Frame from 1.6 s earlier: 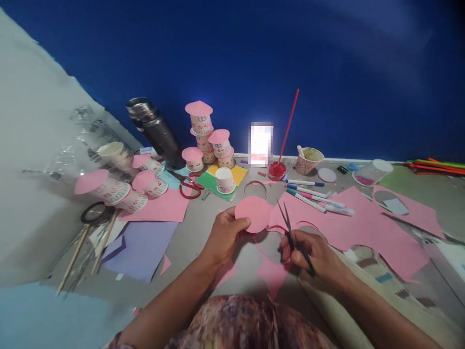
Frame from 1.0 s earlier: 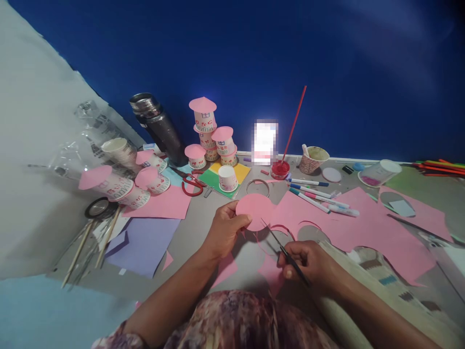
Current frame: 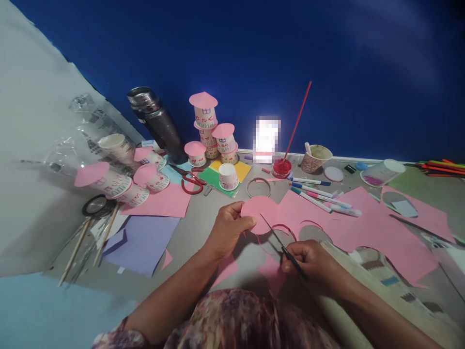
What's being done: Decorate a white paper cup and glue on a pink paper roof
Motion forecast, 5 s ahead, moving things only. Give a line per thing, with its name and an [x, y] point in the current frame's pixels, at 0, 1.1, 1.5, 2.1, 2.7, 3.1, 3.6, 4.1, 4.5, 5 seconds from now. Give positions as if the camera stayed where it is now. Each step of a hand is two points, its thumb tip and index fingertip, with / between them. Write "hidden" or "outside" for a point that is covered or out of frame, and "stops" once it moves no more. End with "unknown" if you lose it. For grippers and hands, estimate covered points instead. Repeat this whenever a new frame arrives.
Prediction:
pink paper circle: [259, 214] [258, 217] [254, 213] [294, 256] [271, 221] [279, 233] [279, 235] [274, 238] [277, 248] [245, 231]
black-handled scissors: [286, 252] [283, 252] [294, 244] [277, 227] [302, 217] [299, 223] stops
left hand: [257, 222]/[252, 222] [259, 221]/[259, 218] [256, 216]/[257, 211] [291, 258]/[283, 254] [271, 225]/[263, 228] [278, 238]/[268, 230] [287, 245]/[274, 231] [285, 244]/[281, 237] [284, 258]/[278, 241] [238, 224]/[228, 227]
right hand: [281, 268]/[294, 274] [279, 269]/[290, 275] [286, 256]/[292, 262] [290, 261]/[295, 267] [304, 226]/[303, 223] [304, 218]/[300, 223] [288, 233]/[291, 231] [286, 233]/[287, 239] [283, 241]/[291, 251] [268, 212]/[267, 216]

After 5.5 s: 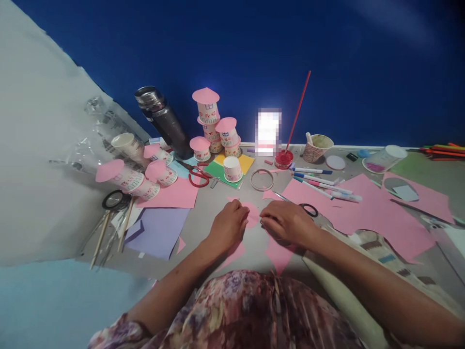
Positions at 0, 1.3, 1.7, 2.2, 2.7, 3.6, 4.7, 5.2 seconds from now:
pink paper circle: [251, 214] [258, 217] [258, 217] [258, 217] [258, 217] [264, 195] [271, 203] [302, 168]
white paper cup: [232, 169] [243, 212] [245, 212] [245, 211] [232, 171] [233, 163] stops
left hand: [245, 222]/[250, 219] [240, 220]/[245, 201] [243, 218]/[249, 201] [244, 220]/[249, 201] [231, 181]/[226, 160] [255, 213]/[251, 203] [266, 202]/[259, 206] [272, 237]/[272, 209]
right hand: [264, 218]/[263, 221] [274, 207]/[271, 210] [273, 208]/[271, 210] [273, 209]/[271, 212] [272, 210]/[271, 213] [266, 194]/[271, 198] [273, 196]/[278, 204] [302, 164]/[306, 176]

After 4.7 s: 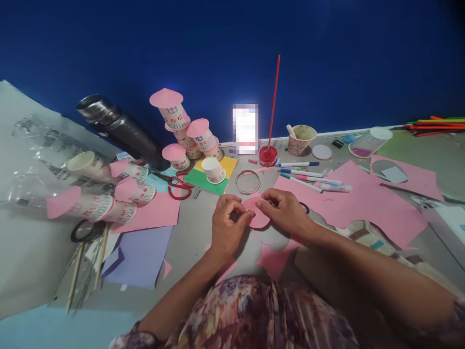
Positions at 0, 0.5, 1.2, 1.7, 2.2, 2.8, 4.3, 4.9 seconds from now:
pink paper circle: [256, 212] [284, 170] [284, 172] [276, 180] [269, 190] [269, 191] [265, 195] [265, 195]
pink paper scrap with round cutout: [274, 259] [274, 259] [274, 234] [273, 235] [264, 267] [283, 260] hidden hidden
small pointed pink paper scrap: [228, 269] [228, 269] [228, 269] [228, 269] [228, 269] [228, 269] [224, 279] outside
left hand: [251, 210]/[244, 216] [264, 247]/[260, 215] [262, 222]/[269, 220] [266, 228]/[261, 217] [261, 262]/[262, 271] [278, 260]/[278, 266] [248, 253]/[239, 212] [196, 259]/[198, 245]
right hand: [258, 203]/[265, 210] [285, 164]/[291, 175] [285, 165]/[291, 174] [277, 172]/[282, 180] [268, 183]/[277, 188] [267, 184]/[277, 190] [265, 187]/[274, 191] [265, 187]/[273, 191]

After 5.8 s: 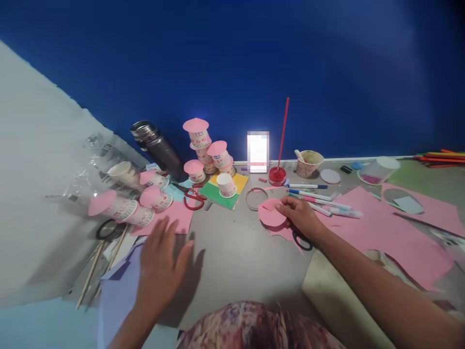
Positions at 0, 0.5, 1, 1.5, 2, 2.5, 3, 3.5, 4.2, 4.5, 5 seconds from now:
pink paper circle: [272, 212] [272, 213] [266, 214] [268, 214] [265, 222] [268, 229] [273, 227] [271, 223] stops
purple paper sheet: [122, 296] [162, 266] [180, 251] stops
left hand: [188, 243]/[180, 228] [205, 248]/[185, 230] [269, 209]/[265, 212] [264, 210]/[258, 210] [266, 215]/[260, 212] [272, 221]/[260, 224] [273, 220]/[266, 222] [272, 219]/[259, 213] [270, 219]/[267, 224] [267, 218]/[262, 225] [269, 219]/[262, 227]
right hand: [273, 204]/[280, 210] [272, 204]/[280, 210] [270, 206]/[273, 212] [272, 206]/[280, 216] [269, 214]/[273, 221] [270, 217]/[270, 224] [273, 212]/[276, 220] [272, 211]/[274, 218] [271, 212]/[273, 221] [270, 216]/[270, 221] [271, 218]/[274, 223]

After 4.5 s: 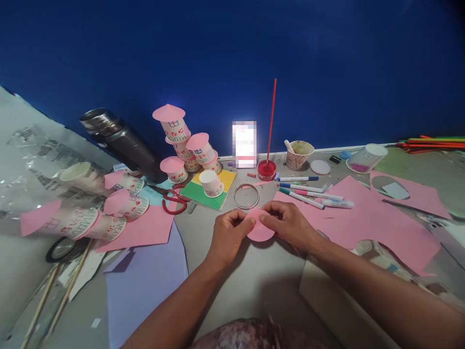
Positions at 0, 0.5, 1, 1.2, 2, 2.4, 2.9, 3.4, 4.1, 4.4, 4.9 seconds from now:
pink paper circle: [259, 226] [261, 226] [259, 223] [259, 223] [252, 221] [254, 222] [263, 225] [265, 226] [270, 230] [270, 236] [268, 239]
white and blue glue stick: [339, 203] [339, 203] [339, 203] [339, 203] [339, 203] [339, 203] [339, 203] [340, 201] [290, 223] [288, 228] [283, 231]
left hand: [258, 219]/[252, 228] [260, 220]/[252, 230] [262, 219]/[255, 225] [264, 219]/[254, 224] [251, 213]/[246, 221] [253, 214]/[249, 219] [261, 219]/[256, 222] [261, 219]/[256, 223] [267, 225]/[265, 229] [266, 227]/[266, 232] [261, 230]/[263, 236]
right hand: [261, 217]/[262, 222] [262, 218]/[266, 224] [262, 218]/[267, 224] [264, 216]/[263, 220] [305, 140]/[302, 144] [327, 156]/[326, 162] [359, 189]/[355, 194] [343, 207]/[344, 204] [294, 228]/[294, 226] [291, 233]/[290, 231] [283, 238]/[283, 235]

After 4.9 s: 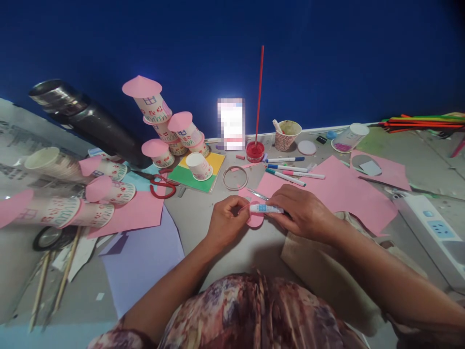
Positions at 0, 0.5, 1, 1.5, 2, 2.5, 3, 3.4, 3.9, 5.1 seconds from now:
pink paper circle: [254, 216] [253, 213] [254, 214] [256, 213] [260, 215] [263, 222] [266, 224] [262, 223] [263, 227] [264, 228]
white and blue glue stick: [267, 208] [266, 209] [265, 207] [271, 196] [290, 200] [284, 209] [284, 208] [285, 207] [283, 211] [284, 211]
left hand: [247, 209]/[250, 214] [247, 206]/[248, 211] [247, 207]/[248, 212] [253, 207]/[249, 212] [256, 210]/[252, 216] [260, 214]/[255, 220] [265, 214]/[259, 221] [264, 213]/[256, 220] [265, 216]/[259, 222] [265, 216]/[260, 222]
right hand: [267, 214]/[267, 212] [266, 212]/[266, 213] [265, 211]/[266, 209] [275, 197]/[272, 204] [267, 214]/[265, 201] [260, 212]/[264, 215] [264, 213]/[268, 218] stops

